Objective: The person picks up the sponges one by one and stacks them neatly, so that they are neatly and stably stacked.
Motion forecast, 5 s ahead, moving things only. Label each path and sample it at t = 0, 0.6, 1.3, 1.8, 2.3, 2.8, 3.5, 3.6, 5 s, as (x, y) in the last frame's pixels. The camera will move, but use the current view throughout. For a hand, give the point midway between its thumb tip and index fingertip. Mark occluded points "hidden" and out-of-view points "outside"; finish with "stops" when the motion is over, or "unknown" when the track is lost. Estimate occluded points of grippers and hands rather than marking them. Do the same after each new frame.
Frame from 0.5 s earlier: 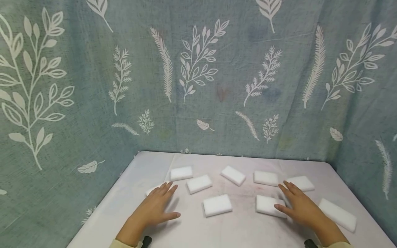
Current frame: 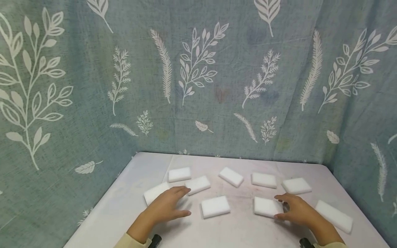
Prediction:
white rectangular sponge: (268, 207) (263, 204) (259, 203) (254, 204) (246, 205) (242, 208) (239, 211) (237, 211) (234, 218)
white rectangular sponge: (215, 207) (215, 207) (216, 205) (214, 202) (214, 197) (214, 199) (218, 198) (220, 199) (234, 208)
left hand: (183, 200) (195, 199) (201, 206) (198, 203) (197, 197) (197, 195) (201, 197) (203, 197) (217, 204)
right hand: (266, 207) (261, 205) (256, 205) (252, 203) (246, 206) (241, 208) (242, 211) (240, 211) (238, 208)

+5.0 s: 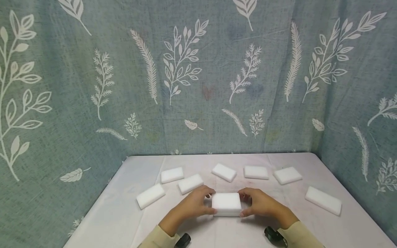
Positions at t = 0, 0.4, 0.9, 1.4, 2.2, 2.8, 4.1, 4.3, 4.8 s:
left hand: (209, 201) (210, 202) (209, 202) (209, 203) (200, 194) (182, 182) stops

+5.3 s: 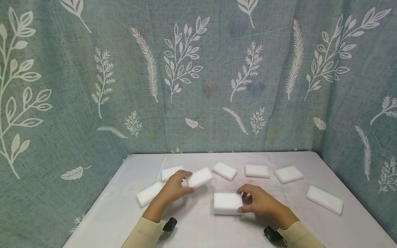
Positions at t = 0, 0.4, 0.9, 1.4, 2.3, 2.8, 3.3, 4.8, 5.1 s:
white rectangular sponge: (199, 178) (205, 180) (213, 186) (220, 190) (226, 195) (228, 197) stops
left hand: (187, 181) (191, 183) (198, 188) (205, 193) (211, 197) stops

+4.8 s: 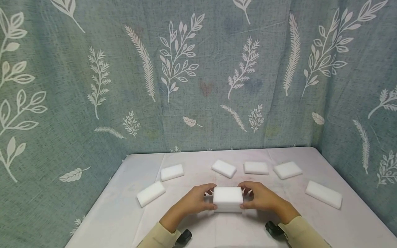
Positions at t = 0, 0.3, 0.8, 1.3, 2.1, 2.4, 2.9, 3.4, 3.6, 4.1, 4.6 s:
white rectangular sponge: (151, 194) (151, 194) (151, 194) (151, 194) (151, 194) (151, 194) (151, 193) (157, 190) (158, 188) (162, 186) (170, 185)
left hand: (210, 195) (210, 195) (198, 189) (177, 183) (151, 184) (146, 190) (141, 195) (146, 192) (147, 191) (153, 187) (160, 186)

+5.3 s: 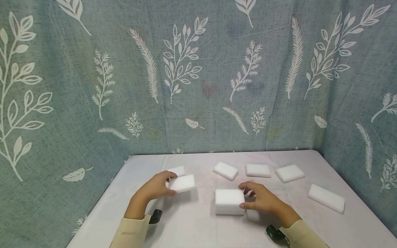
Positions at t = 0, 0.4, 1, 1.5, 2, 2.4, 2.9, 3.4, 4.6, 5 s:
white rectangular sponge: (182, 183) (187, 181) (202, 183) (214, 187) (222, 190) (225, 190) (229, 193) stops
left hand: (170, 185) (176, 183) (190, 185) (201, 188) (208, 191) (212, 191) (215, 193) stops

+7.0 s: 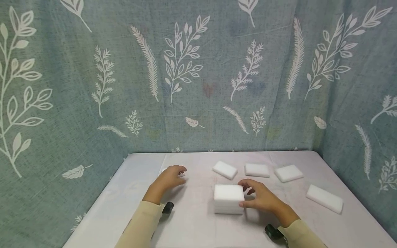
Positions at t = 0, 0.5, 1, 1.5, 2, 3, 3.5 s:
white rectangular sponge: (175, 172) (175, 172) (175, 172) (175, 172) (178, 170) (192, 173) (199, 177)
left hand: (179, 175) (171, 170) (166, 170) (163, 172) (167, 171) (180, 174) (187, 179)

